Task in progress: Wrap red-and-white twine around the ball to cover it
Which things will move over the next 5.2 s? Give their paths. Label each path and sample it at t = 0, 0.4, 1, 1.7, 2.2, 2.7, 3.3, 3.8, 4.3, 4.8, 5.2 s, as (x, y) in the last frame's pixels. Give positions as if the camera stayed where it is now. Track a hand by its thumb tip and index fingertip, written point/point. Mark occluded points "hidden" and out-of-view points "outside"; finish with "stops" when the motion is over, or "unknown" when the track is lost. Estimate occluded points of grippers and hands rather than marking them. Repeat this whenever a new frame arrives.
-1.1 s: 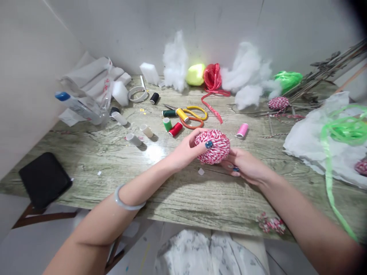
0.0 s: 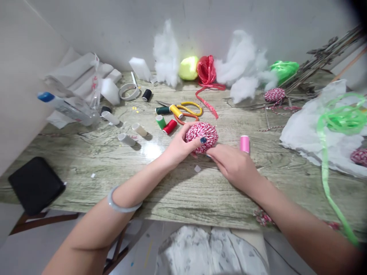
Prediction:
large red-and-white twine ball: (202, 137) (201, 137) (210, 153) (200, 135) (166, 111) (160, 108) (198, 134) (197, 134) (208, 151) (212, 156) (207, 144)
pink thread spool: (245, 144) (258, 153) hidden hidden hidden (272, 136) (269, 132) (265, 125) stops
left hand: (207, 139)/(203, 125) (199, 128)/(202, 131) (217, 168)/(208, 144) (202, 131)/(199, 124) (154, 105)/(166, 107) (150, 100)/(164, 104) (202, 134)/(198, 124) (203, 133)/(197, 122) (209, 155)/(206, 137) (219, 173)/(212, 136) (215, 156)/(211, 132)
right hand: (213, 156)/(206, 158) (216, 151)/(209, 152) (223, 139)/(222, 144) (212, 155)/(208, 157) (230, 138)/(227, 141) (292, 109)/(287, 111) (244, 132)/(262, 102) (206, 153)/(208, 147) (207, 152)/(213, 157) (222, 136)/(222, 142) (222, 147)/(218, 151)

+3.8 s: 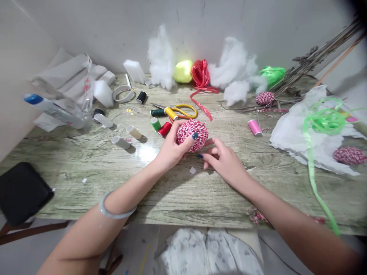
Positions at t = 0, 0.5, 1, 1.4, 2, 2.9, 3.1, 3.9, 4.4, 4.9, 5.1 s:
large red-and-white twine ball: (192, 136) (203, 153) (206, 158) (201, 146) (197, 139) (205, 154) (200, 147) (202, 152) (203, 154) (202, 143) (198, 135)
pink thread spool: (255, 127) (255, 127) (255, 127) (255, 127) (255, 127) (254, 133) (252, 139) (240, 136) (235, 137) (245, 142) (256, 151)
left hand: (197, 135)/(192, 125) (203, 157)/(201, 139) (213, 174)/(207, 138) (209, 158)/(206, 134) (195, 132)/(197, 133) (210, 166)/(209, 142) (209, 159)/(202, 138) (203, 156)/(204, 141) (211, 167)/(204, 145) (203, 143)/(200, 133) (191, 129)/(195, 130)
right hand: (201, 155)/(203, 149) (202, 154)/(207, 158) (216, 138)/(216, 144) (215, 149)/(212, 153) (205, 162)/(202, 166) (218, 142)/(217, 147) (215, 147)/(211, 150) (211, 151)/(208, 155) (214, 144)/(214, 150) (204, 161)/(204, 163) (200, 163)/(201, 165)

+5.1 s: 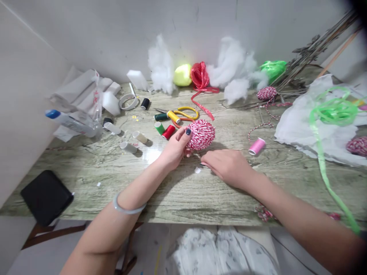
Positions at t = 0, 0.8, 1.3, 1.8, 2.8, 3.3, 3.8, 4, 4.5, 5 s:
large red-and-white twine ball: (200, 135) (204, 147) (200, 137) (205, 143) (204, 141) (200, 135) (202, 138) (210, 152) (211, 154) (204, 142)
pink thread spool: (257, 147) (267, 167) (274, 163) (275, 163) (250, 141) (264, 150) (263, 148) (263, 148) (263, 148) (276, 172)
left hand: (193, 130)/(197, 131) (210, 155)/(202, 137) (199, 134)/(193, 130) (196, 137)/(201, 136) (207, 146)/(198, 133) (196, 131)/(194, 132) (192, 133)/(198, 134) (206, 152)/(205, 142) (214, 163)/(207, 144) (207, 147)/(202, 131)
right hand: (204, 162)/(205, 164) (216, 146)/(215, 151) (208, 158)/(205, 161) (213, 152)/(208, 152) (215, 148)/(211, 150) (210, 155)/(205, 158) (216, 149)/(209, 148) (220, 145)/(212, 145) (224, 139)/(220, 144) (213, 149)/(210, 153)

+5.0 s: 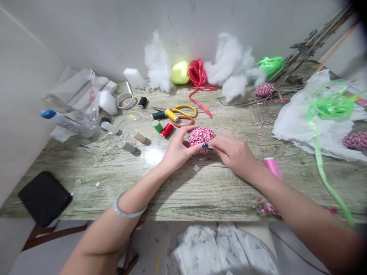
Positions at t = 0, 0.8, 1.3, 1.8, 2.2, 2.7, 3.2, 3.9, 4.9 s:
large red-and-white twine ball: (202, 140) (200, 134) (209, 153) (201, 141) (197, 133) (203, 142) (206, 152) (200, 137) (201, 139)
pink thread spool: (273, 168) (281, 153) (281, 153) (269, 145) (266, 158) (276, 166) hidden hidden (256, 152)
left hand: (205, 144)/(199, 129) (190, 127)/(196, 131) (207, 157)/(204, 141) (206, 147)/(196, 133) (193, 128)/(189, 129) (191, 135)/(199, 134) (209, 157)/(202, 141) (201, 136)/(194, 129) (193, 128)/(202, 127)
right hand: (211, 146)/(208, 151) (211, 152)/(203, 152) (218, 142)/(213, 143) (216, 140)/(214, 145) (203, 154)/(203, 158) (212, 150)/(204, 149) (222, 134)/(219, 138) (208, 153)/(204, 156) (216, 146)/(210, 148)

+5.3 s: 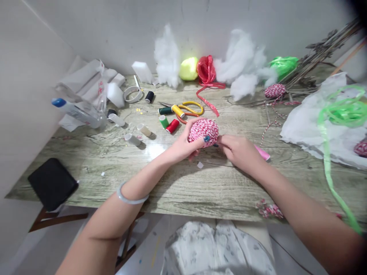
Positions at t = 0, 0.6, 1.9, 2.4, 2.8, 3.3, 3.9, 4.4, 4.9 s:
large red-and-white twine ball: (204, 133) (212, 146) (214, 142) (210, 133) (207, 131) (215, 139) (214, 149) (208, 140) (206, 131)
pink thread spool: (263, 154) hidden (259, 126) (254, 122) (254, 122) (254, 122) (254, 122) (258, 125) (238, 120)
left hand: (209, 139)/(204, 121) (217, 162)/(217, 133) (213, 141)/(213, 129) (204, 129)/(207, 119) (200, 123)/(205, 124) (208, 140)/(211, 132) (214, 156)/(207, 141) (212, 145)/(207, 131) (204, 129)/(202, 125)
right hand: (221, 145)/(214, 147) (227, 141)/(217, 144) (225, 137)/(222, 143) (212, 150)/(211, 153) (211, 151)/(209, 153) (221, 143)/(211, 143) (227, 133)/(226, 138) (217, 144)/(216, 149) (210, 153)/(208, 157)

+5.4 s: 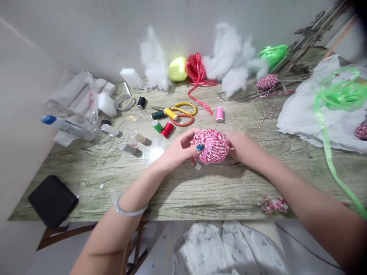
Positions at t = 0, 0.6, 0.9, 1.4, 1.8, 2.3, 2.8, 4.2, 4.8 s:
large red-and-white twine ball: (210, 146) (209, 150) (205, 143) (200, 133) (207, 144) (205, 148) (200, 132) (205, 140) (200, 135)
pink thread spool: (220, 114) (220, 123) (217, 129) (214, 129) (212, 129) (209, 130) (225, 129) (198, 126) (218, 134)
left hand: (206, 147)/(208, 134) (211, 158)/(207, 139) (207, 149)/(202, 133) (198, 132)/(196, 127) (198, 140)/(205, 137) (208, 152)/(203, 140) (197, 132)/(192, 128) (206, 144)/(200, 133) (204, 138)/(195, 132)
right hand: (219, 144)/(210, 144) (221, 135)/(222, 140) (218, 139)/(218, 145) (208, 153)/(208, 156) (215, 145)/(207, 146) (223, 135)/(219, 139) (207, 152)/(206, 156) (215, 144)/(212, 148) (210, 151)/(207, 155)

